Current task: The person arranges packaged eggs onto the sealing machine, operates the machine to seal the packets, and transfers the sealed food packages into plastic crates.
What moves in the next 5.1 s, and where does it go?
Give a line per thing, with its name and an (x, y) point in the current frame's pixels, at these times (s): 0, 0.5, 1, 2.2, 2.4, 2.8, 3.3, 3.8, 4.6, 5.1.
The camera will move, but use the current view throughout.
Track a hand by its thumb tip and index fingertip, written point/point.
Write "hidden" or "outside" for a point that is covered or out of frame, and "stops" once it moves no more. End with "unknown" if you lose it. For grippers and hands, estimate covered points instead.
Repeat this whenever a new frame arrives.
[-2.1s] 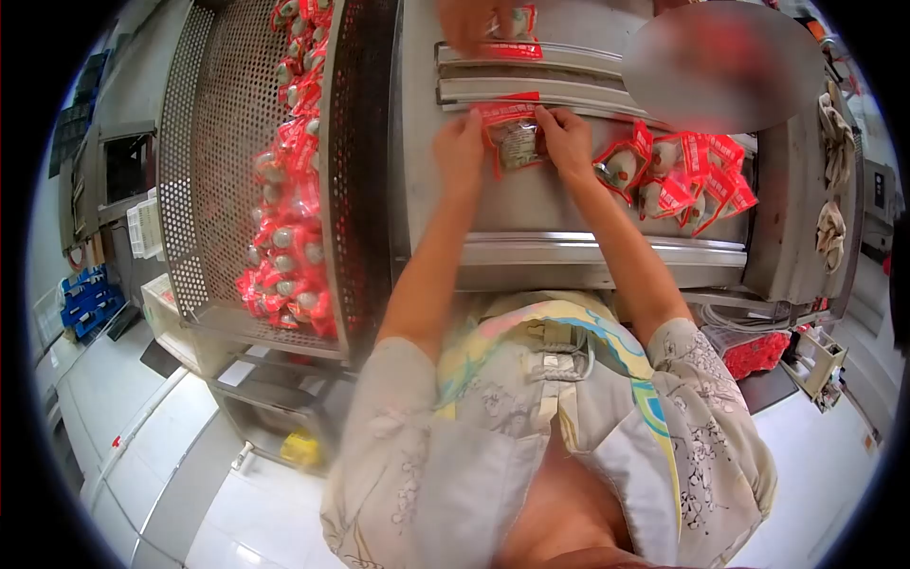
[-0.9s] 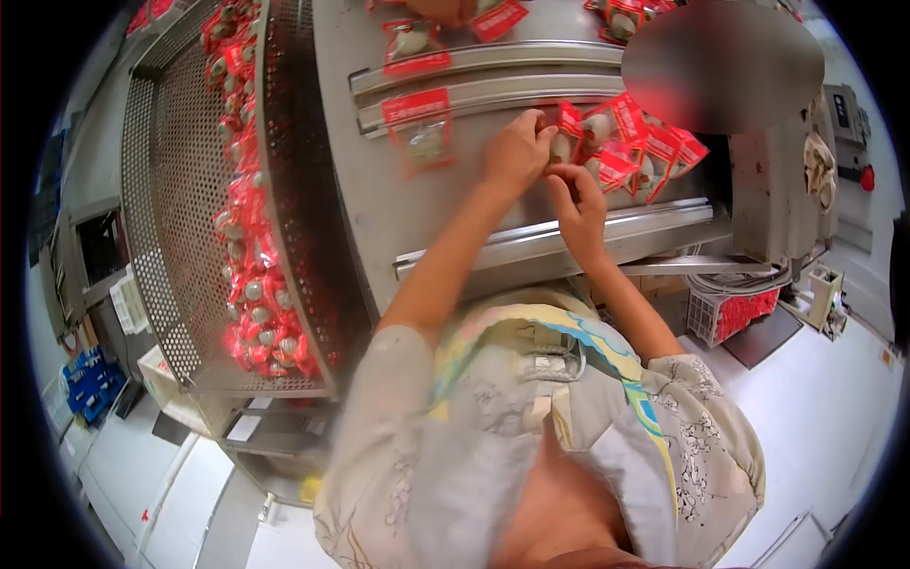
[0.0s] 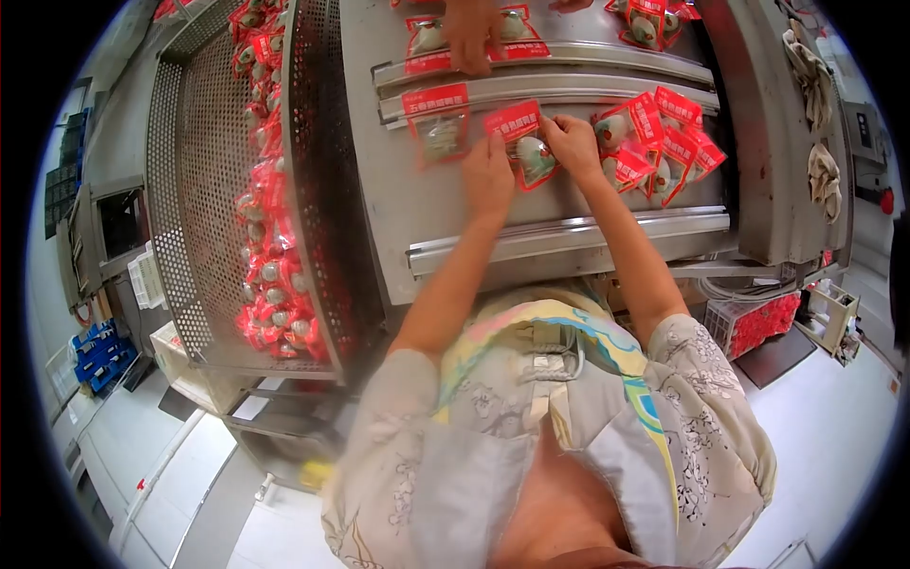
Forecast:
egg in red and clear packet: (525, 147) (521, 127) (510, 113) stops
egg in red and clear packet: hidden hidden hidden (560, 221) (555, 223) (488, 229) (450, 204) (456, 222) stops
egg in red and clear packet: (621, 128) (621, 128) (621, 128) (621, 128) (621, 128) (621, 128) (621, 128) (621, 128) (582, 184) (576, 208)
left hand: (495, 137)/(507, 144) (499, 122)/(494, 118) (523, 145)/(532, 124) (557, 208)/(551, 221) (544, 219)/(544, 222) (476, 240)/(473, 232) (435, 228)/(418, 213) (436, 241)/(428, 228) (519, 223)/(509, 215) (566, 205)/(565, 221)
right hand: (541, 119)/(541, 134) (540, 104)/(540, 113) (532, 80)/(539, 76) (596, 244)/(601, 239) (577, 226)/(572, 248) (513, 241)/(520, 251) (481, 213)/(487, 207) (484, 231)/(491, 226) (601, 197)/(604, 192) (603, 205)/(609, 229)

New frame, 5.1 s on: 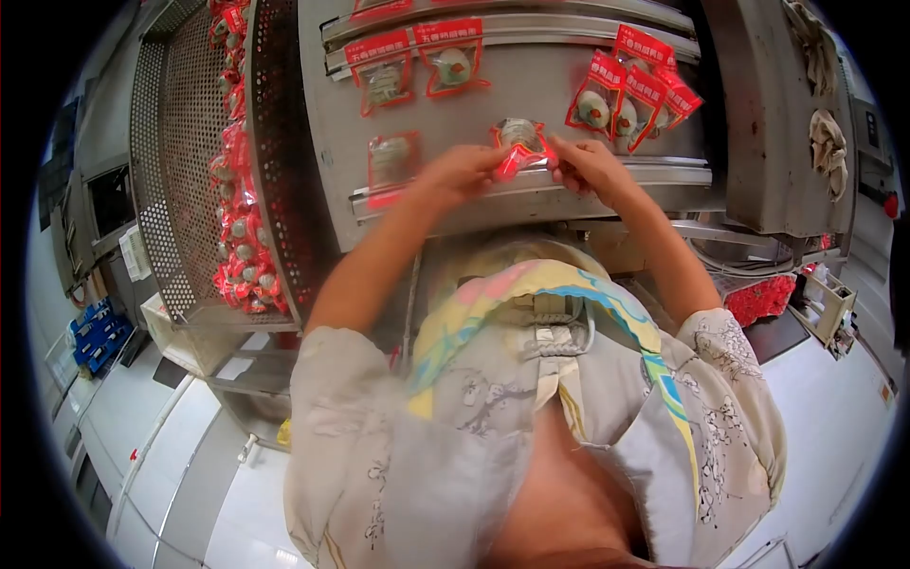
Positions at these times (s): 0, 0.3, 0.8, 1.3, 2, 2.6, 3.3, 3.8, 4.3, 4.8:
egg in red and clear packet: (522, 147) (502, 147) (462, 132) (463, 142) (465, 154) stops
egg in red and clear packet: (596, 98) (596, 98) (596, 98) (596, 98) (596, 98) (591, 99) (562, 108) (581, 149) (536, 125) (537, 134)
left hand: (508, 142)/(509, 160) (475, 159)/(476, 152) (440, 164)/(423, 133) (436, 167)/(423, 131) (461, 195)/(461, 190) (493, 190)/(492, 173) (533, 86)/(545, 104) (564, 147)/(561, 155) (515, 151)/(502, 125) (510, 149)/(497, 117)
right hand: (550, 142)/(558, 169) (535, 144)/(541, 155) (487, 150)/(502, 143) (492, 160)/(503, 156) (617, 74)/(635, 58) (598, 89)/(612, 85) (595, 113)/(596, 107) (608, 142)/(610, 163) (560, 137)/(569, 139) (561, 156)/(574, 151)

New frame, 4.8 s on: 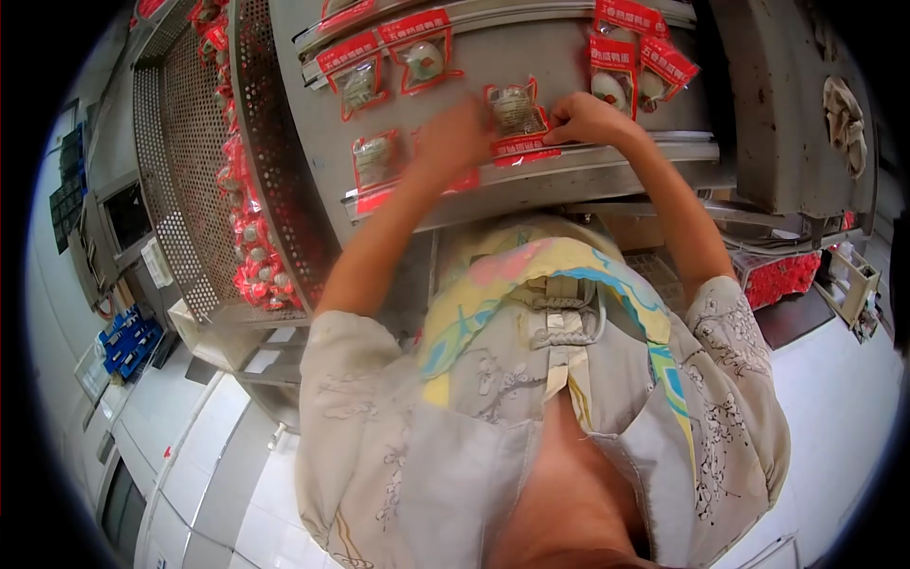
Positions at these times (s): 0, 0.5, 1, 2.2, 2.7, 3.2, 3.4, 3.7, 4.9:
egg in red and clear packet: (611, 78) (611, 78) (610, 78) (626, 138) (585, 96) (582, 112) (579, 113) (594, 117) (586, 129)
egg in red and clear packet: (661, 74) (661, 74) (661, 74) (661, 74) (661, 74) (661, 74) (661, 74) (661, 74) (518, 50)
left hand: (491, 137)/(476, 105) (496, 146)/(485, 123) (550, 165)/(554, 146) (617, 150)/(607, 149) (566, 127)/(558, 103) (562, 130)/(547, 95) (554, 126)/(540, 99) (594, 149)/(598, 127) (491, 43)/(493, 49)
right hand: (547, 140)/(562, 133) (558, 110)/(569, 105) (619, 69)/(639, 69) (648, 147)/(646, 165) (615, 113)/(625, 121) (613, 133)/(621, 127) (610, 126)/(617, 124) (641, 115)/(648, 112) (534, 21)/(530, 29)

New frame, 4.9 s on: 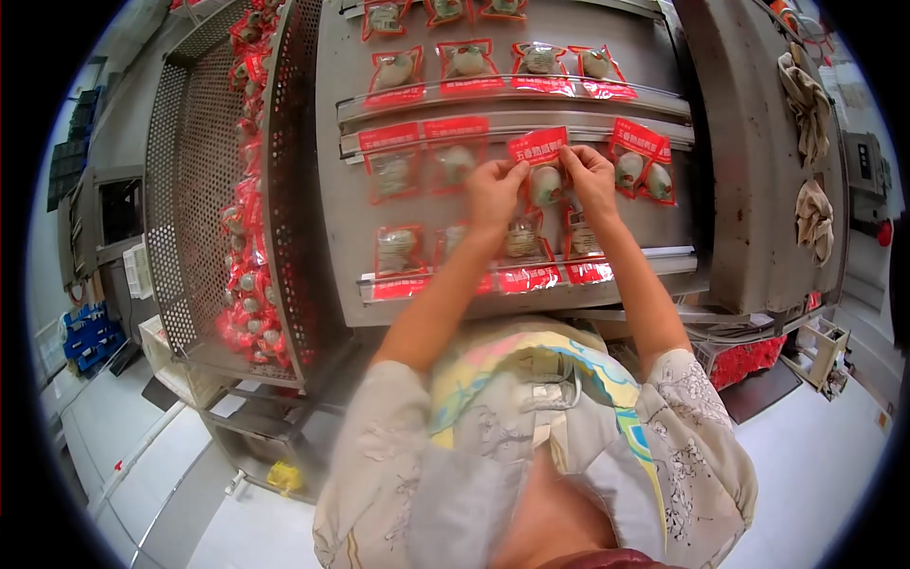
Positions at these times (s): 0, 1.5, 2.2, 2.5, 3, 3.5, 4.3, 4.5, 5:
egg in red and clear packet: (542, 169) (537, 152) (522, 142) (540, 144) (524, 148) stops
egg in red and clear packet: (631, 156) (631, 156) (631, 156) (621, 147) (628, 159) (628, 161) (597, 159) (603, 156) (587, 169)
left hand: (523, 163)/(523, 167) (547, 189)/(557, 160) (527, 183)/(541, 152) (541, 143)/(546, 114) (625, 157)/(619, 137) (639, 164)/(623, 145) (594, 148)/(590, 152) (580, 140)/(585, 165) (559, 151)/(565, 162)
right hand: (564, 146)/(557, 153) (563, 124)/(575, 118) (542, 110)/(551, 112) (620, 126)/(638, 107) (661, 175)/(665, 162) (668, 165)/(679, 146) (613, 141)/(609, 148) (624, 133)/(619, 148) (609, 143)/(611, 152)

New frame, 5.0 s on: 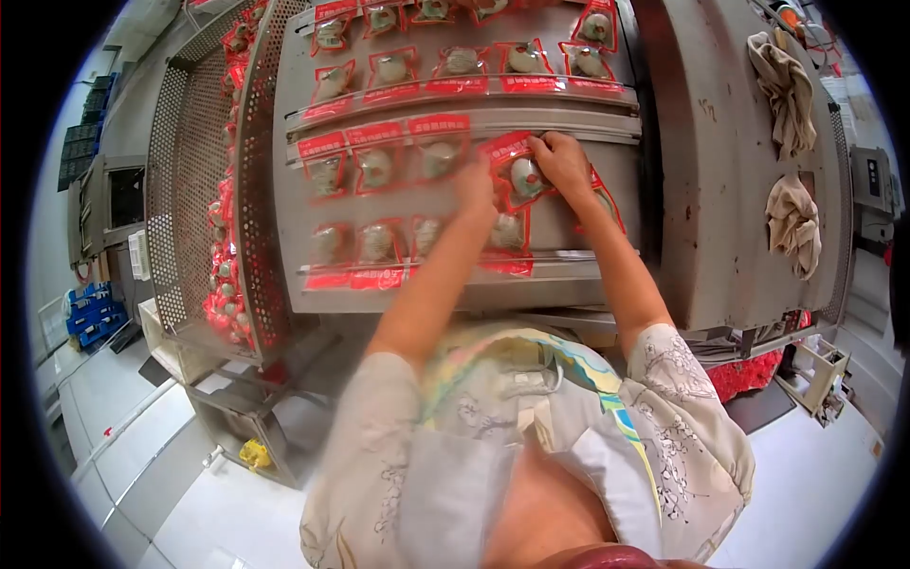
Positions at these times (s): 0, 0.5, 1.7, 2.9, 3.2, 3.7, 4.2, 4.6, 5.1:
egg in red and clear packet: (519, 168) (512, 152) (507, 147) stops
egg in red and clear packet: (604, 206) (604, 206) (593, 204) (582, 157) stops
left hand: (482, 150)/(490, 160) (530, 189)/(517, 151) (498, 281)/(510, 275) (561, 145)/(560, 147) (591, 186)/(597, 150) (588, 202)/(592, 172) (494, 284)/(521, 276) (496, 296)/(535, 286) (500, 292)/(545, 270)
right hand: (531, 138)/(539, 148) (542, 143)/(538, 140) (601, 182)/(598, 187) (599, 140)/(596, 150) (612, 134)/(619, 138) (594, 121)/(608, 118) (577, 308)/(586, 301) (572, 385)/(579, 378) (628, 497)/(633, 500)

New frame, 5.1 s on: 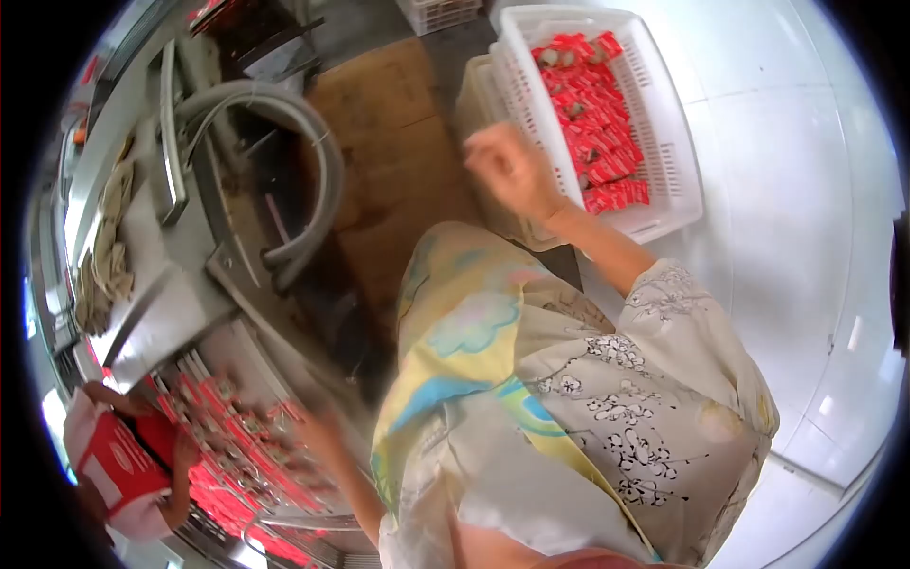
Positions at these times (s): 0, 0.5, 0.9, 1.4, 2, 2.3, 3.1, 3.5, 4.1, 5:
egg in red and clear packet: hidden hidden hidden hidden (285, 437) (287, 461) (259, 441) (269, 455) (278, 455) (290, 457)
left hand: (322, 411)/(286, 400) (338, 402)/(301, 398) (381, 395)/(345, 393) (267, 441)/(263, 436) (274, 432)/(274, 422) (278, 460)/(276, 450) (254, 445)/(251, 444) (261, 479)/(256, 469) (285, 464)/(283, 453) (298, 488)/(299, 474)
right hand: (476, 159)/(477, 147) (571, 91)/(572, 92) (535, 15)/(543, 9) outside (297, 435)/(287, 441) (285, 447)/(280, 453) (234, 417)/(241, 412) (256, 425)/(264, 423) (264, 452)/(268, 453) (266, 430)/(273, 427)

